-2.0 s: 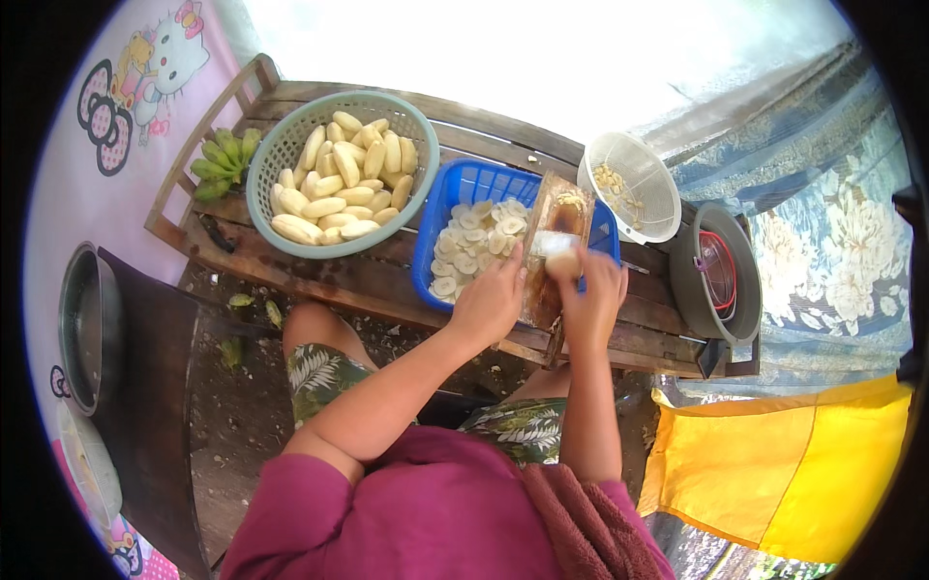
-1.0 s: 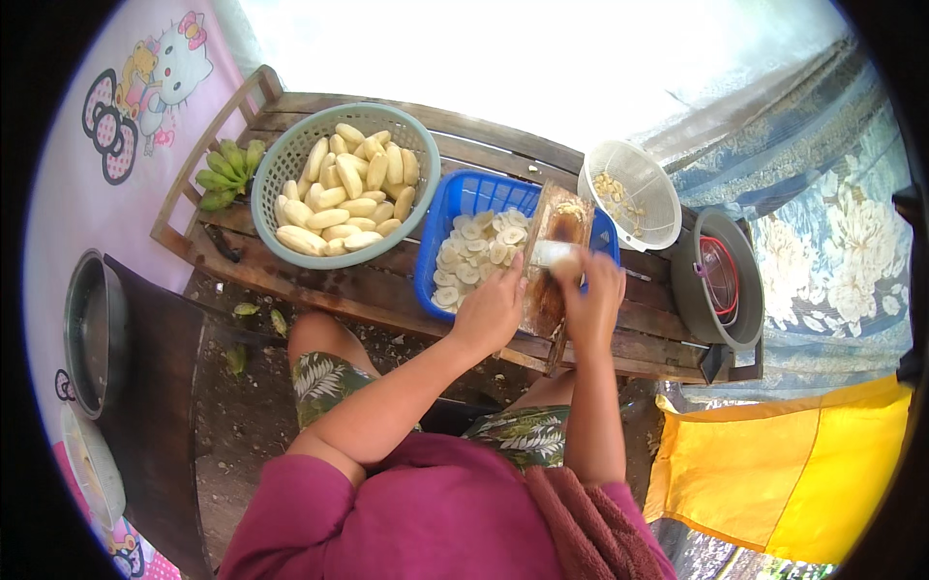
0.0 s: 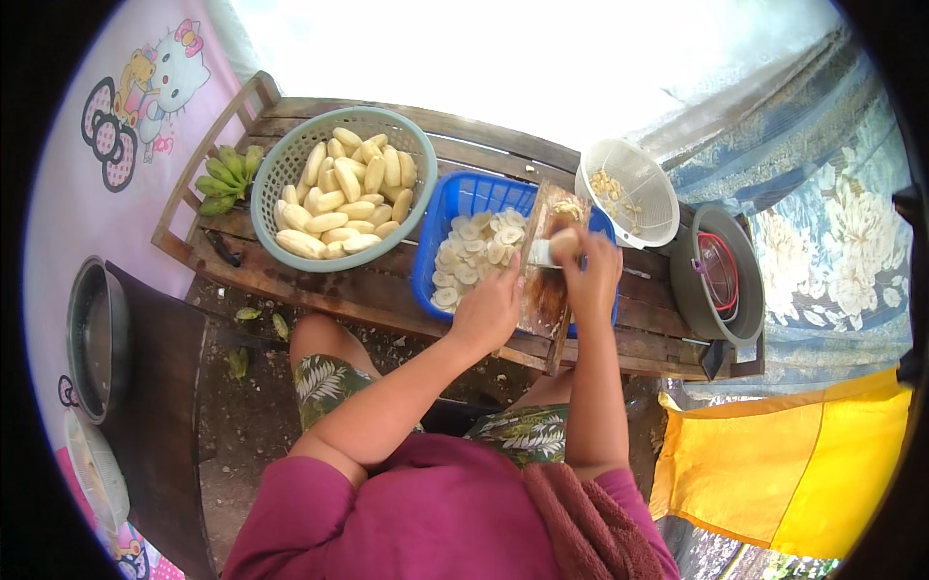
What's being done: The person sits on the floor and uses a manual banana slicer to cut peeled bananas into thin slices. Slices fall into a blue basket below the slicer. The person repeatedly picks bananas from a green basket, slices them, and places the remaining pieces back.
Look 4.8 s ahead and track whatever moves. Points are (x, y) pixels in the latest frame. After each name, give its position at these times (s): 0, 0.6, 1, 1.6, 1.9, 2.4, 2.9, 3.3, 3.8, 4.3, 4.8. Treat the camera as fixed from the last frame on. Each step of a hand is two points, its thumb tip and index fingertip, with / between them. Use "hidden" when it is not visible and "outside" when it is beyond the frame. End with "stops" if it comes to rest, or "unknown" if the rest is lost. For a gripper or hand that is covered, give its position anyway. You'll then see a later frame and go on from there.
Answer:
short peeled banana piece: (565, 244) (558, 289) (567, 230) (562, 268) (568, 226) (567, 232) (553, 313) (556, 289) (551, 293) (568, 234) (565, 220)
left hand: (520, 282)/(514, 252) (520, 284)/(514, 255) (519, 282)/(513, 253) (520, 280)/(515, 252) (519, 282)/(515, 256) (521, 283)/(516, 255) (524, 283)/(519, 253) (522, 276)/(511, 275) (520, 283)/(509, 249) stops
right hand: (558, 254)/(570, 231) (555, 301)/(567, 276) (561, 239)/(575, 220) (560, 274)/(571, 253) (564, 240)/(575, 222) (564, 239)/(576, 225) (548, 322)/(561, 303) (548, 296)/(563, 276) (546, 309)/(560, 279) (561, 243)/(575, 223) (558, 231)/(569, 210)

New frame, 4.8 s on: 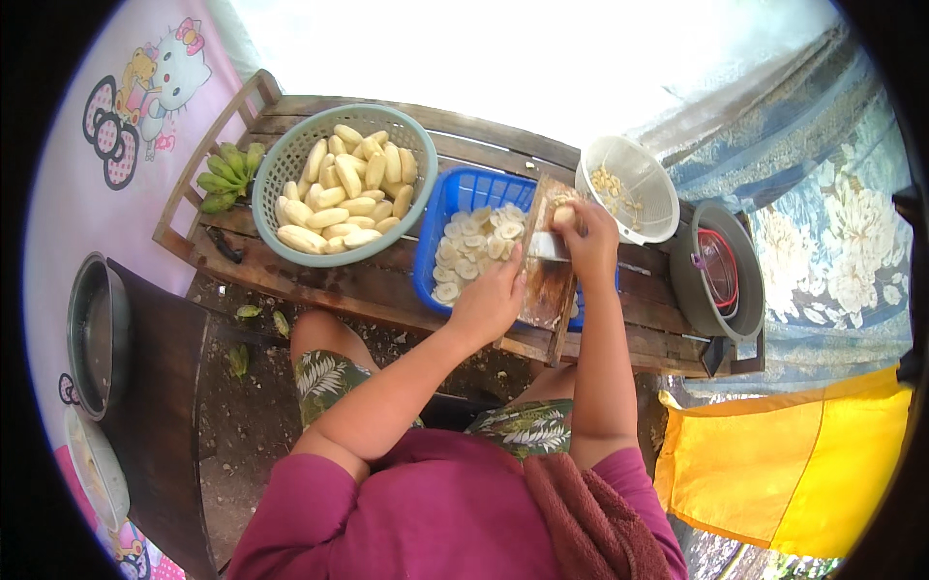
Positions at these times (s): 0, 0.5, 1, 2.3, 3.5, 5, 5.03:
short peeled banana piece: (565, 216) (563, 217) (568, 219) (553, 302) (566, 234) (565, 261) (562, 275)
right hand: (557, 226)/(569, 206) (557, 225)/(569, 205) (558, 227)/(571, 204) (549, 313)/(556, 286) (557, 241)/(569, 222) (558, 269)/(567, 247) (556, 281)/(565, 258)

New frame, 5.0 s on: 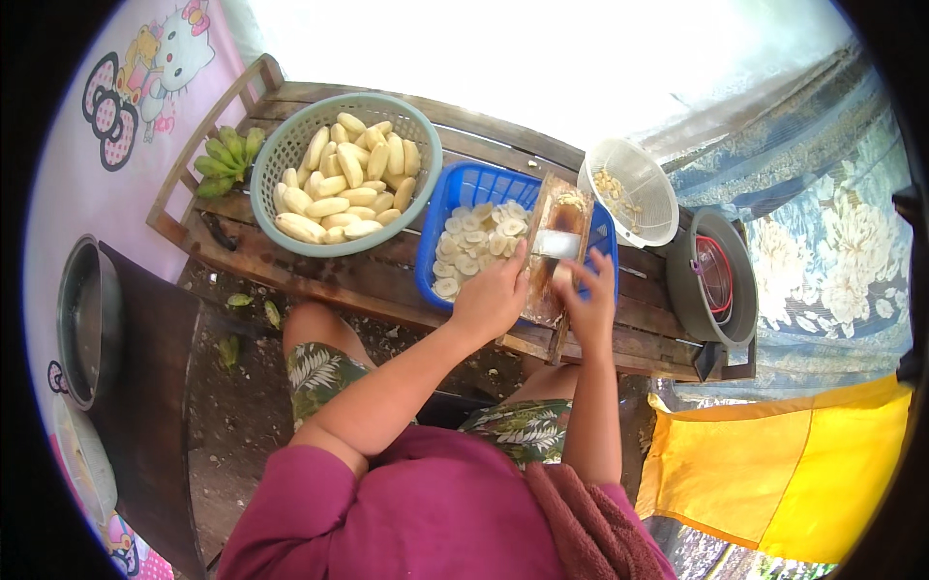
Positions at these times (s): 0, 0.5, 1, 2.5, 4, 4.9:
short peeled banana piece: (562, 274) (565, 257) (572, 231) (572, 230) (569, 243) (571, 234)
right hand: (556, 280)/(565, 258) (556, 263)/(567, 245) (563, 235)/(574, 218) (566, 235)/(577, 223) (560, 252)/(568, 243) (567, 242)/(573, 235)

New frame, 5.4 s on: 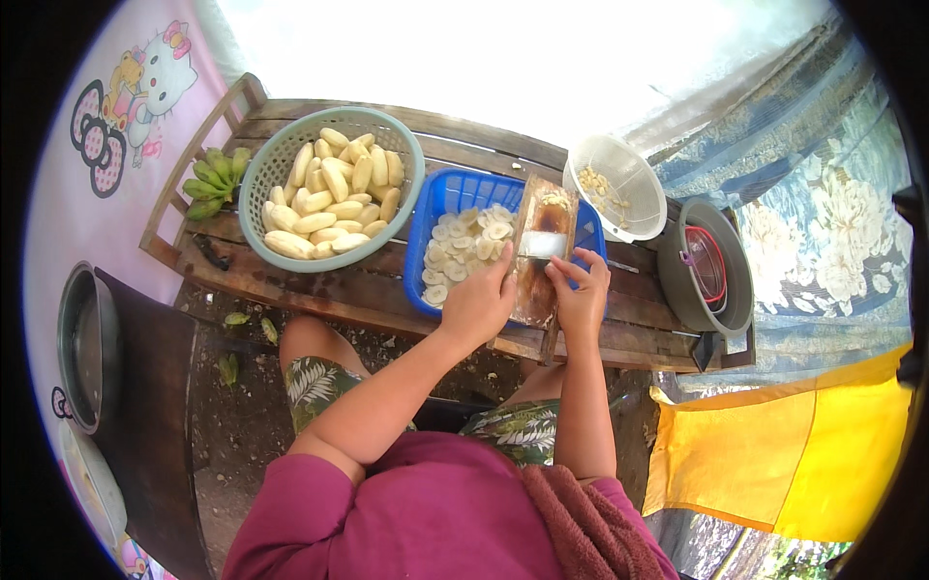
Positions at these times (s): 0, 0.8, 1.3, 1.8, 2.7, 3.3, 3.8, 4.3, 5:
whole peeled banana: (316, 222) (316, 222) (316, 222) (317, 223) (549, 298) (549, 318) (553, 317) (552, 314) (551, 238)
left hand: (511, 279)/(507, 245) (444, 208)/(433, 178) (317, 204)/(312, 191) (310, 228)/(312, 213) (510, 269)/(497, 231) (517, 277)/(509, 234) stops
right hand: (549, 269)/(555, 259) (576, 215)/(580, 205) (588, 184)/(589, 172) (519, 230)/(518, 218) (553, 304)/(558, 276) (550, 309)/(555, 291) (552, 312)/(557, 295) (550, 311)/(557, 296) (554, 241)/(559, 235)

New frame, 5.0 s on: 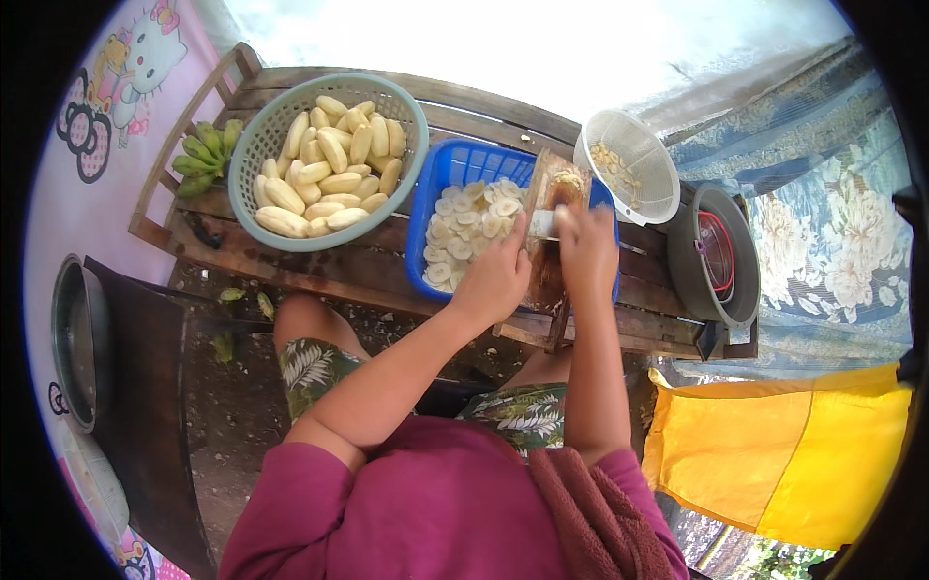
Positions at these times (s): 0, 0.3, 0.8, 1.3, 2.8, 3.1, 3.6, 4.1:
whole peeled banana: (563, 219) (557, 285) (557, 269) (553, 255) (562, 239) (562, 207) (560, 212) (558, 214)
right hand: (566, 222)/(571, 215) (558, 282)/(564, 265) (559, 267)/(565, 255) (558, 252)/(561, 242) (563, 243)/(570, 232) (562, 218)/(569, 210) (561, 222)/(566, 215) (560, 223)/(568, 217)

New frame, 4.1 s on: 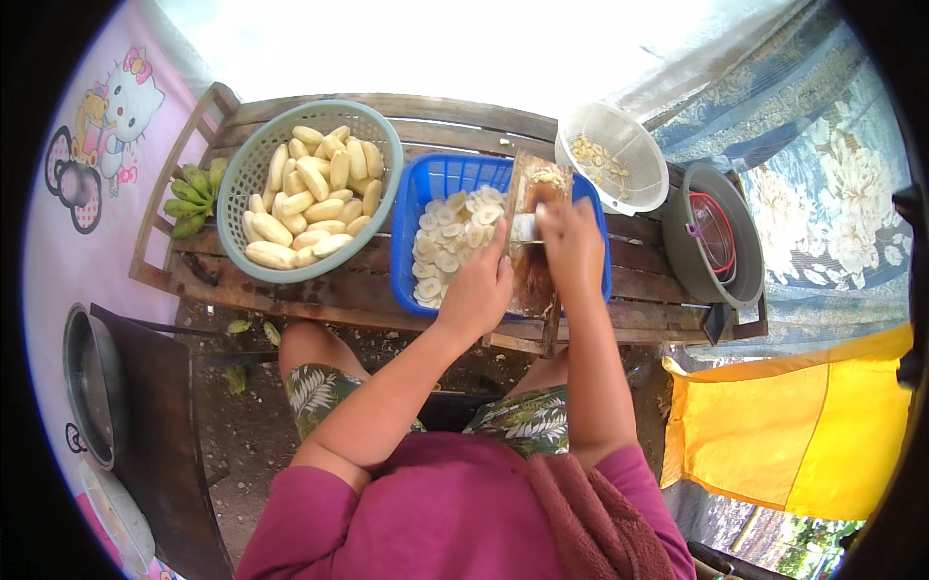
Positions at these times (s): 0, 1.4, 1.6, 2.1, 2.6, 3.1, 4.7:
whole peeled banana: (543, 215) (539, 291) (548, 192) (549, 203) (542, 218) (543, 234) (550, 208)
right hand: (544, 224)/(552, 217) (545, 290)/(544, 269) (550, 204)/(551, 189) (548, 214)/(552, 203) (543, 232)/(547, 218) (544, 248)/(550, 234) (547, 219)/(553, 205)

